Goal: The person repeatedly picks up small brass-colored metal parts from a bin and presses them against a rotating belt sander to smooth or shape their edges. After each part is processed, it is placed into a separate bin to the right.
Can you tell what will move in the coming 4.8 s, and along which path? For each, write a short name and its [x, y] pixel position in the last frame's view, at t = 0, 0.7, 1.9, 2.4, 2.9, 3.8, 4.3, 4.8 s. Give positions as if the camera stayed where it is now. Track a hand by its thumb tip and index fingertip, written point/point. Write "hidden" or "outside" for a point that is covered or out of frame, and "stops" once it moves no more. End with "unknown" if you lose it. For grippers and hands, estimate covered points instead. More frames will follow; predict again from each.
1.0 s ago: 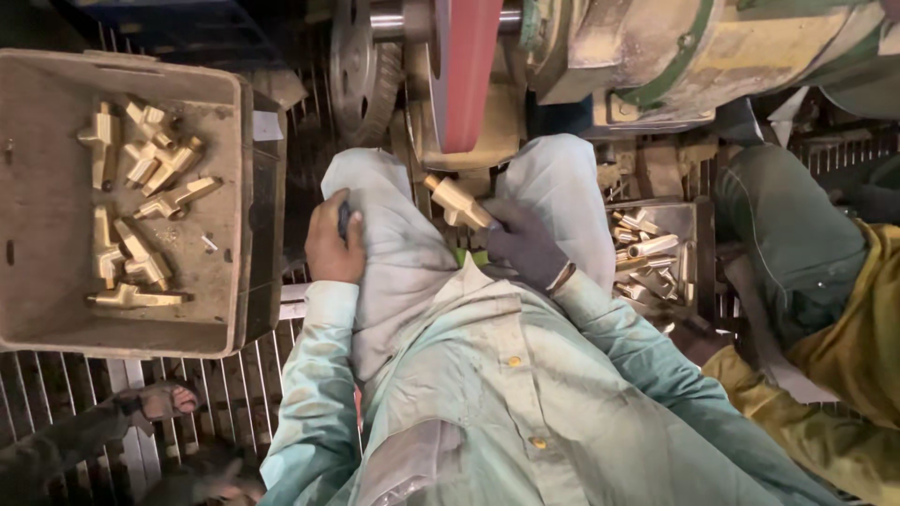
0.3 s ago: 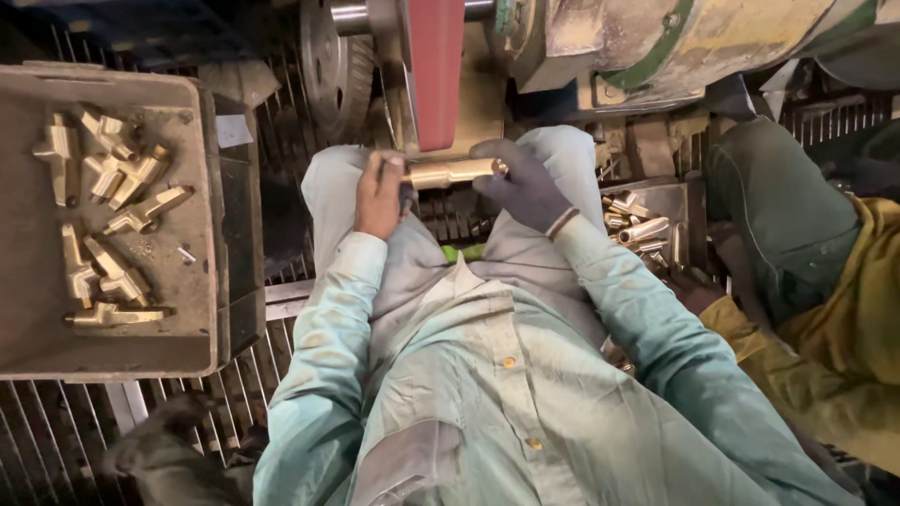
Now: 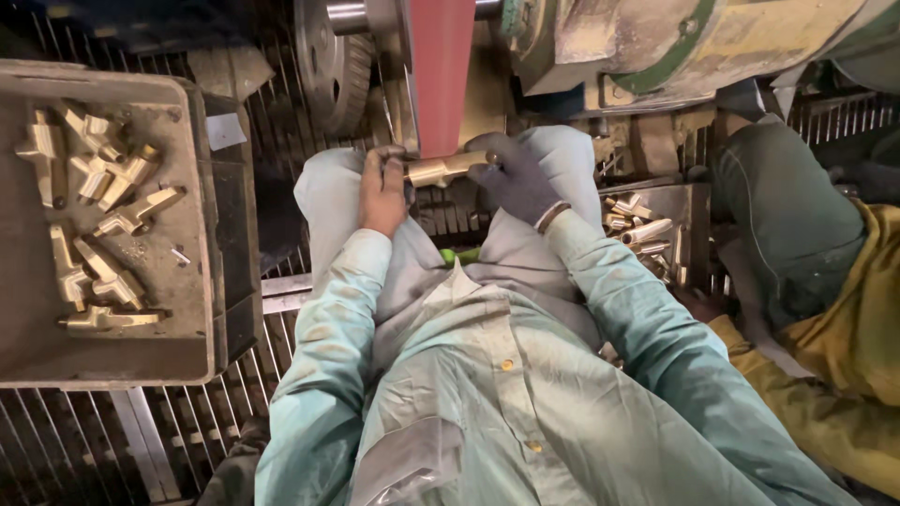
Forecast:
brass T-shaped fitting: [446, 167] [442, 171] [453, 168] [462, 165] [455, 164] [449, 161] [470, 159] [468, 159]
left hand: [397, 157]/[402, 151] [399, 156]/[403, 148] [392, 144]/[398, 133] [400, 143]/[407, 128] [402, 137]/[406, 124] [398, 142]/[403, 127] [409, 137]/[405, 119] [410, 134]/[413, 119]
right hand: [474, 172]/[475, 152] [478, 158]/[477, 155] [480, 179]/[480, 150] [490, 176]/[489, 151] [486, 155]/[485, 155] [483, 158]/[484, 152] [487, 172]/[490, 159] [505, 162]/[506, 162]

